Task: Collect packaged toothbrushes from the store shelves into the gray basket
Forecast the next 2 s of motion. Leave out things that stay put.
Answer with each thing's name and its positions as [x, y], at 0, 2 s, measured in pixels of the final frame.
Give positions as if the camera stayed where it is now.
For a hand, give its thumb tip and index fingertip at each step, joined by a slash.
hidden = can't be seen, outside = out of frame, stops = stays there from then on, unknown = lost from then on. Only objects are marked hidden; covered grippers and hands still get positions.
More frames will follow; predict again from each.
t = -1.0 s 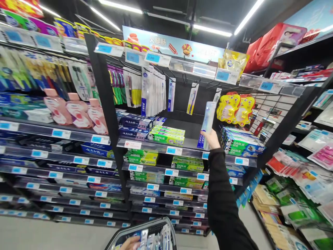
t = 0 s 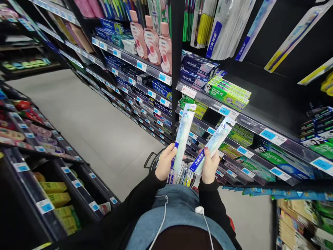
pale green toothbrush pack: [183, 138] [149, 187]
left hand: [179, 148]/[179, 150] [151, 191]/[150, 196]

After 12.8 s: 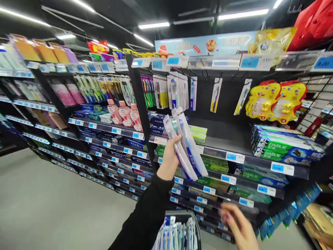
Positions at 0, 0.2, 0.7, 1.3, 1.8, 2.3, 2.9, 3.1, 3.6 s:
blue and white toothbrush pack: [193, 146] [204, 172] [221, 134] [208, 136] stops
green-head toothbrush pack: [186, 143] [196, 169] [170, 198] [165, 198] [179, 183] [222, 135] [216, 137] stops
white toothbrush pack with blue label: [180, 149] [190, 172] [164, 205] [158, 209] [170, 197] [165, 215] [163, 210] [171, 197] [235, 143]
left hand: [181, 135]/[179, 135] [195, 160]/[191, 158] [171, 189]/[169, 186] [166, 192]/[165, 188] [175, 180]/[178, 175] [170, 189]/[175, 188] [167, 187]/[170, 190] [172, 177]/[176, 181] [181, 163]/[181, 156]
right hand: [225, 209]/[219, 201] [208, 194]/[209, 180] [224, 134]/[227, 134] [213, 134]/[215, 135] [188, 190]/[187, 197] [228, 134]/[228, 135] [224, 132]/[226, 136] [201, 174]/[201, 176] [238, 149]/[239, 141]

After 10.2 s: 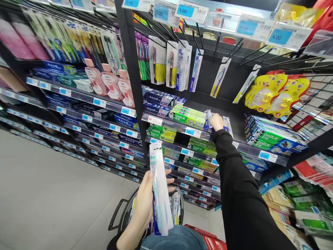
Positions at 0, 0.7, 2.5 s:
teal toothbrush pack: [162, 187] [164, 181] [212, 123]
light blue toothbrush pack: [157, 190] [155, 173] [164, 181]
left hand: [156, 170]/[161, 170] [165, 169]/[162, 165] [163, 172]/[166, 168]
right hand: [211, 118]/[212, 118] [166, 192]/[168, 182] [219, 131]/[215, 133]

